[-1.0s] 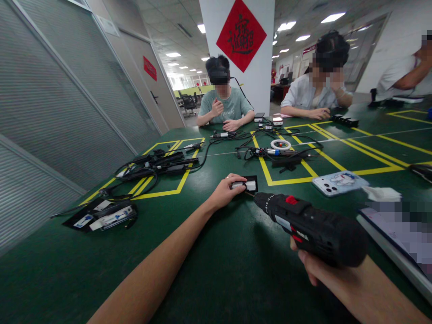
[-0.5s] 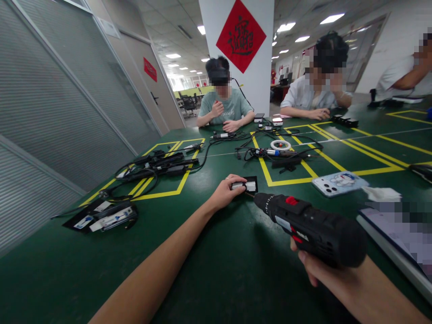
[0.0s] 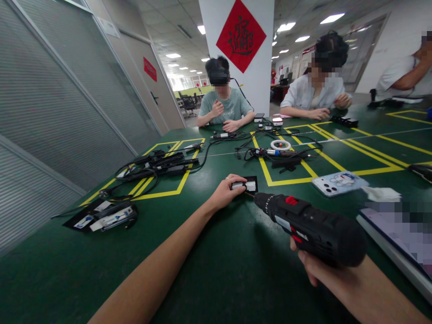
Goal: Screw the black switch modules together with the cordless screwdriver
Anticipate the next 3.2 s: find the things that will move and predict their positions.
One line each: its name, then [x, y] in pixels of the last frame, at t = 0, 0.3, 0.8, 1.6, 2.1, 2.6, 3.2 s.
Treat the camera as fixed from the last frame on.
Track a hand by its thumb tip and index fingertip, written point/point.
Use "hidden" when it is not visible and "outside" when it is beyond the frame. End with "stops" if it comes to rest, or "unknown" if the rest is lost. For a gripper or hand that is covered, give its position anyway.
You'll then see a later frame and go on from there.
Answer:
black and red cordless screwdriver: [311, 229] [311, 228] [311, 228] [311, 229] [311, 228] [310, 228] [325, 226]
right hand: [303, 252]/[311, 266] [299, 249]/[293, 249] [301, 252]/[303, 256] [302, 251]/[305, 260] [301, 251]/[306, 261] [302, 253]/[305, 262] [311, 248]/[313, 265]

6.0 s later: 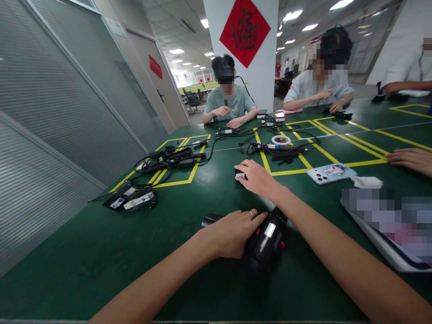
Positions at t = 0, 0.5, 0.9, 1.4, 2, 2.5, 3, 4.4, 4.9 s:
black switch module housing: [240, 175] [240, 174] [240, 176] [238, 174] [239, 175] [240, 174] [240, 173] [236, 176] [191, 200]
white switch insert: [240, 176] [239, 176] [240, 177] [238, 176] [239, 175] [239, 174] [239, 174] [252, 160] [249, 163]
left hand: [249, 249]/[271, 215] [242, 180]/[245, 165] [243, 181]/[243, 170] [242, 179]/[242, 172] [241, 178]/[240, 172] unknown
right hand: [239, 177]/[236, 168] [240, 183]/[238, 167] [245, 183]/[243, 173] [247, 177]/[243, 175] [246, 175]/[241, 169] [244, 177]/[242, 171] [245, 178]/[242, 170] [259, 160]/[259, 162] [254, 163]/[255, 165]

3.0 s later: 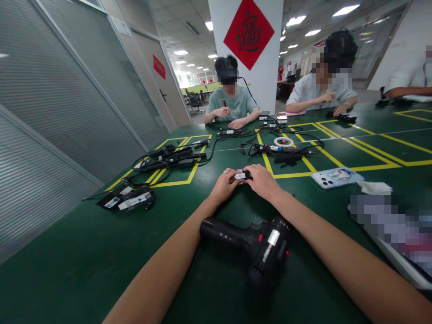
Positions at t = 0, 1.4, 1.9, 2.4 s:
black switch module housing: [242, 176] [237, 178] [188, 203] [84, 257]
white switch insert: [240, 176] [254, 162] [251, 165] [233, 185]
right hand: [246, 180]/[244, 173] [261, 162]/[261, 165] [257, 165]/[257, 168] [240, 184]/[241, 182]

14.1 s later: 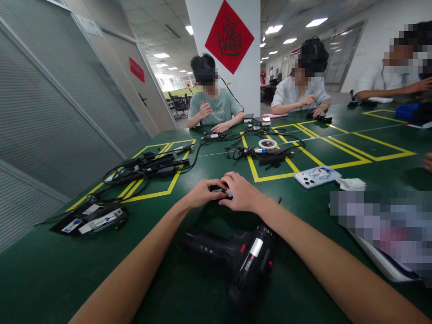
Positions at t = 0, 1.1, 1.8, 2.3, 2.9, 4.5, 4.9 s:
black and red cordless screwdriver: [240, 255] [240, 255] [240, 255] [240, 255] [240, 255] [190, 226] [182, 207]
black switch module housing: [221, 191] [219, 193] [224, 190] [233, 191] stops
white switch insert: [227, 193] hidden [219, 192] [227, 195] [233, 197] [233, 197] [228, 196]
left hand: [226, 195]/[228, 191] [225, 194]/[227, 189] [231, 194]/[233, 189] [236, 195]/[238, 187] [227, 194]/[224, 171] [205, 240]/[211, 237] [197, 225]/[204, 226]
right hand: [222, 202]/[222, 183] [227, 199]/[219, 185] [229, 199]/[228, 188] [235, 189]/[235, 189] [244, 176]/[240, 171] [249, 187]/[246, 174] [242, 187]/[237, 178]

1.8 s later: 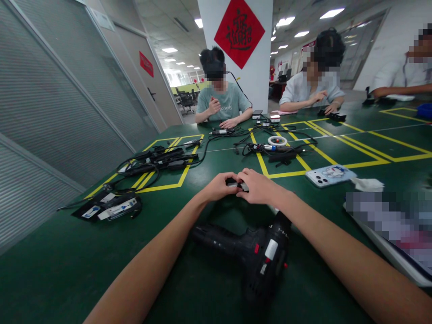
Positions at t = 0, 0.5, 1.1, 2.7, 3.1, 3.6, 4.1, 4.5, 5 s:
black and red cordless screwdriver: [253, 253] [253, 253] [253, 253] [205, 217] [197, 198] [190, 205] [192, 206] [198, 213] [201, 213]
black switch module housing: [236, 184] [245, 185] [246, 185] [246, 185] [245, 185] [247, 185] [247, 184] [250, 180] [252, 175]
white switch insert: [234, 184] [243, 188] [252, 190] [252, 190] [244, 189] [246, 188] [245, 186] [250, 181] [253, 175]
left hand: [241, 188]/[243, 183] [246, 189]/[249, 182] [239, 188]/[236, 165] [221, 231]/[225, 228] [211, 216]/[218, 218] [217, 228]/[218, 195] [214, 232]/[220, 202] [217, 239]/[222, 210] [219, 236]/[226, 211]
right hand: [240, 193]/[239, 183] [246, 184]/[245, 183] [256, 171]/[252, 166] [262, 182]/[258, 169] [253, 182]/[248, 172] [245, 193]/[244, 175] [255, 188]/[245, 174] [253, 188]/[249, 171] [249, 179]/[247, 167]

